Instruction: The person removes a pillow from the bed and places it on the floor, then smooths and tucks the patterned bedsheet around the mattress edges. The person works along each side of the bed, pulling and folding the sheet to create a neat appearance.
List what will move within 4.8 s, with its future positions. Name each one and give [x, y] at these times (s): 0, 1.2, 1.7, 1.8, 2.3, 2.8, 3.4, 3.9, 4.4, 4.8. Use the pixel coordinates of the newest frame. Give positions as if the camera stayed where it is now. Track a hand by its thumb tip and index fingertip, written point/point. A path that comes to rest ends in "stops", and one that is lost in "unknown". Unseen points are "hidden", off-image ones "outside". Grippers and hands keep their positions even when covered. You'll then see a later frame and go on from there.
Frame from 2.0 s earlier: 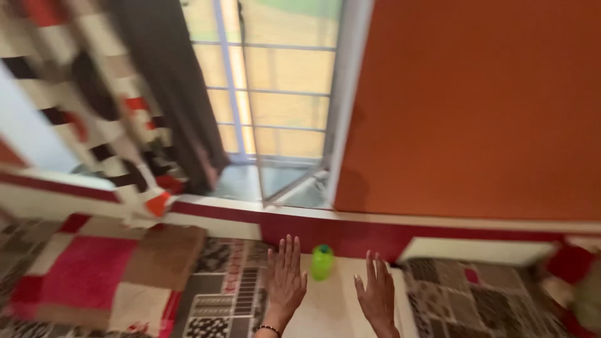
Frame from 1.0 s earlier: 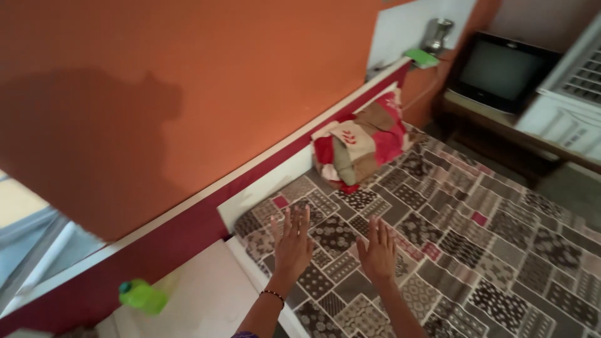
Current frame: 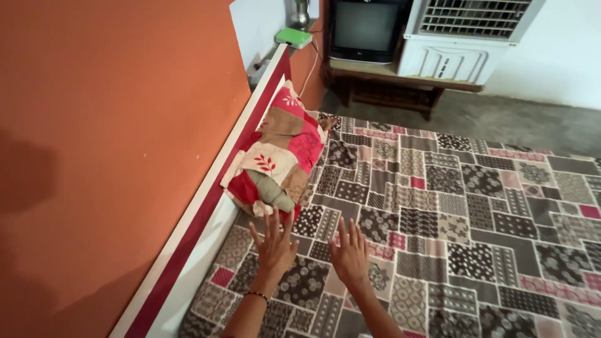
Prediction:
red and brown patchwork pillow: [280, 155] [305, 124] [319, 201] [318, 219] [336, 226] [359, 273] outside outside outside outside
left hand: [297, 241]/[290, 210] [281, 143]/[282, 136] [301, 160]/[299, 152] [302, 164]/[301, 157] [272, 173]/[271, 167] [353, 289]/[330, 236] [427, 337]/[448, 302] outside outside outside
right hand: [330, 239]/[343, 217] [330, 203]/[341, 187] [353, 224]/[368, 207] [362, 231]/[369, 227] [412, 189]/[396, 186] [442, 207]/[433, 204] [558, 292]/[538, 276] outside outside outside

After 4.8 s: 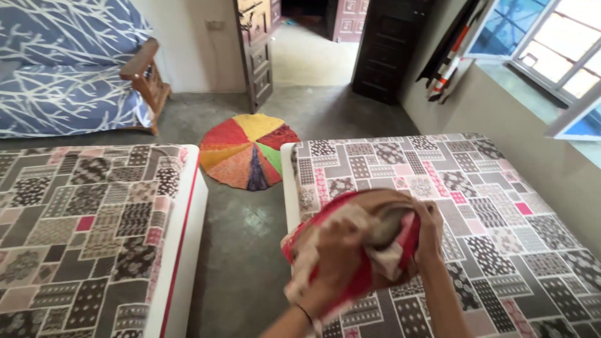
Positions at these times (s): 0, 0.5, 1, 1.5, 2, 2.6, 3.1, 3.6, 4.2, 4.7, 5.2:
red and brown patchwork pillow: [355, 246] [362, 235] [369, 189] [367, 180] [340, 191] hidden hidden hidden hidden hidden hidden
grey patchwork patterned bedsheet: [75, 239] [75, 239] [75, 239] [75, 239] [75, 239] [75, 239] [75, 239] [75, 239] [75, 239] outside outside
left hand: [357, 237]/[368, 231] [398, 285]/[407, 282] [370, 240]/[389, 230] [362, 212]/[376, 193] [278, 182]/[276, 152] [112, 282]/[72, 269] outside outside outside outside outside
right hand: [417, 201]/[418, 208] [436, 253]/[438, 258] [418, 229]/[436, 228] [374, 217]/[396, 200] [319, 177]/[341, 159] [154, 226]/[156, 198] [77, 276]/[70, 249] [11, 315]/outside unknown

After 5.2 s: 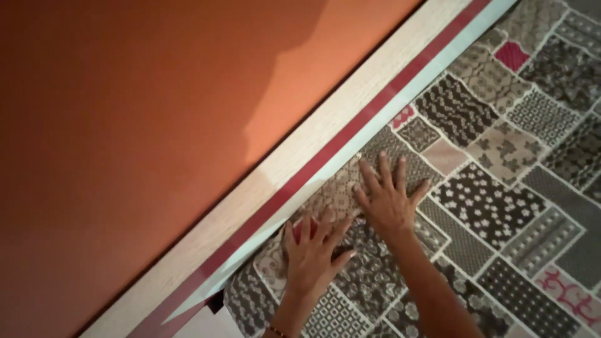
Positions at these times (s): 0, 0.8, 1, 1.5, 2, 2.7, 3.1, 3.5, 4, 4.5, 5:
grey patchwork patterned bedsheet: [460, 202] [446, 187] [450, 186] [457, 174] [420, 166] [433, 176] [448, 173] [453, 176] [429, 177] [452, 183] [492, 175]
left hand: [354, 255]/[349, 214] [338, 243]/[304, 211] [334, 235]/[310, 199] [308, 265]/[306, 240] [277, 251]/[260, 233] [272, 242]/[260, 245] [261, 248]/[254, 265] [253, 265]/[252, 266] [278, 255]/[265, 246] [286, 264]/[271, 245] [290, 296]/[282, 280]
right hand: [355, 189]/[364, 161] [331, 180]/[342, 158] [314, 199]/[327, 178] [397, 198]/[411, 176] [292, 216]/[305, 188] [271, 218]/[276, 199] [273, 231]/[287, 206] [256, 255]/[265, 234] [277, 241]/[273, 232] [276, 249]/[281, 233] [433, 221]/[435, 206]

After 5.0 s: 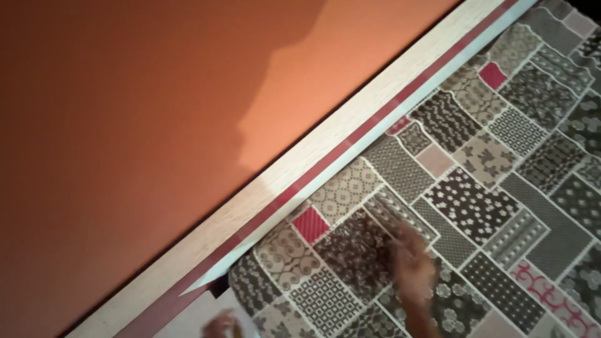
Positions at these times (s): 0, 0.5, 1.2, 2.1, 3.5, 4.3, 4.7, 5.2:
grey patchwork patterned bedsheet: [460, 207] [475, 200] [463, 191] [461, 191] [478, 191] [477, 208] [469, 208] [468, 208]
left hand: [255, 324]/[248, 306] outside/[456, 312] [373, 248]/[364, 203] [364, 247]/[338, 195] [353, 228]/[338, 210] [335, 253]/[312, 240] [300, 285]/[295, 258] [313, 277]/[279, 258]
right hand: [403, 250]/[405, 234] [532, 283]/[556, 295] [359, 159]/[379, 139] [393, 164]/[388, 150] [338, 199]/[342, 178] [333, 208]/[350, 182] [355, 234]/[379, 206] [315, 228]/[328, 206]

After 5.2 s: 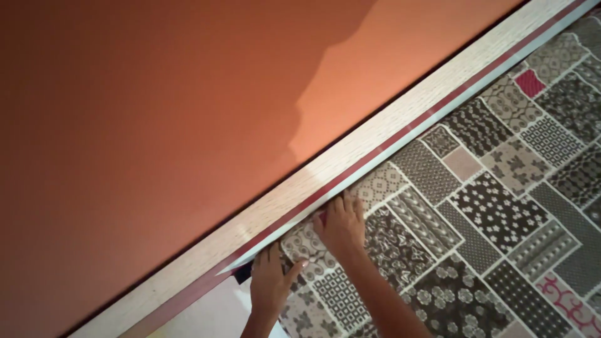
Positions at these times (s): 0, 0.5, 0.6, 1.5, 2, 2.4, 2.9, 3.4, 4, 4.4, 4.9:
grey patchwork patterned bedsheet: [474, 216] [487, 223] [489, 217] [563, 257] [551, 244] [532, 245] [520, 252] [510, 237] [503, 237] [516, 241] [559, 289]
left hand: [307, 263]/[276, 240] [293, 266]/[277, 243] [287, 266]/[276, 245] [313, 303]/[343, 281] [309, 286]/[335, 266] [324, 283]/[337, 262] [310, 280]/[326, 272] [303, 236]/[314, 222] [290, 224]/[307, 222] [282, 220]/[299, 202] outside/[379, 331]
right hand: [315, 216]/[331, 197] [305, 218]/[318, 199] [305, 217]/[320, 197] [383, 292]/[411, 267] [321, 329]/[342, 293] [326, 308]/[353, 278] [328, 301]/[344, 278] [334, 298]/[348, 264] [338, 317]/[358, 281] [349, 327]/[348, 288] outside

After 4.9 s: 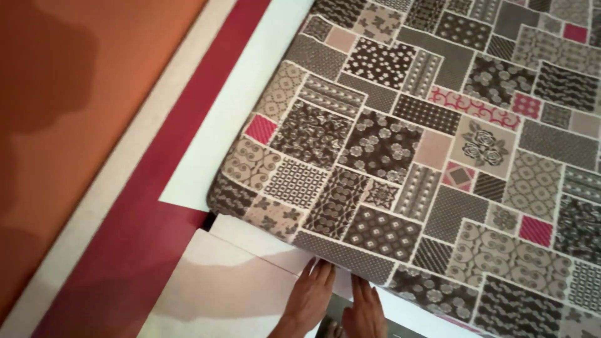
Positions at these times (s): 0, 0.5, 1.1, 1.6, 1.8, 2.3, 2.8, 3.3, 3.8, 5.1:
grey patchwork patterned bedsheet: [423, 150] [444, 162] [464, 153] [467, 157] [472, 161] [496, 170] [516, 172] [530, 166] [553, 170] outside
left hand: [322, 290]/[333, 265] [340, 279]/[339, 263] [392, 298]/[397, 270] [393, 285]/[390, 270] [392, 293]/[388, 291] [394, 307]/[396, 277] [465, 334]/[463, 303] [469, 327]/[460, 307] [463, 332]/[476, 311] outside/[534, 316]
right hand: [353, 309]/[357, 267] [349, 297]/[357, 268] [408, 319]/[412, 285] [410, 308]/[418, 286] [410, 308]/[422, 283] outside/[449, 312] outside/[498, 313] outside/[493, 312] outside outside/[554, 330]

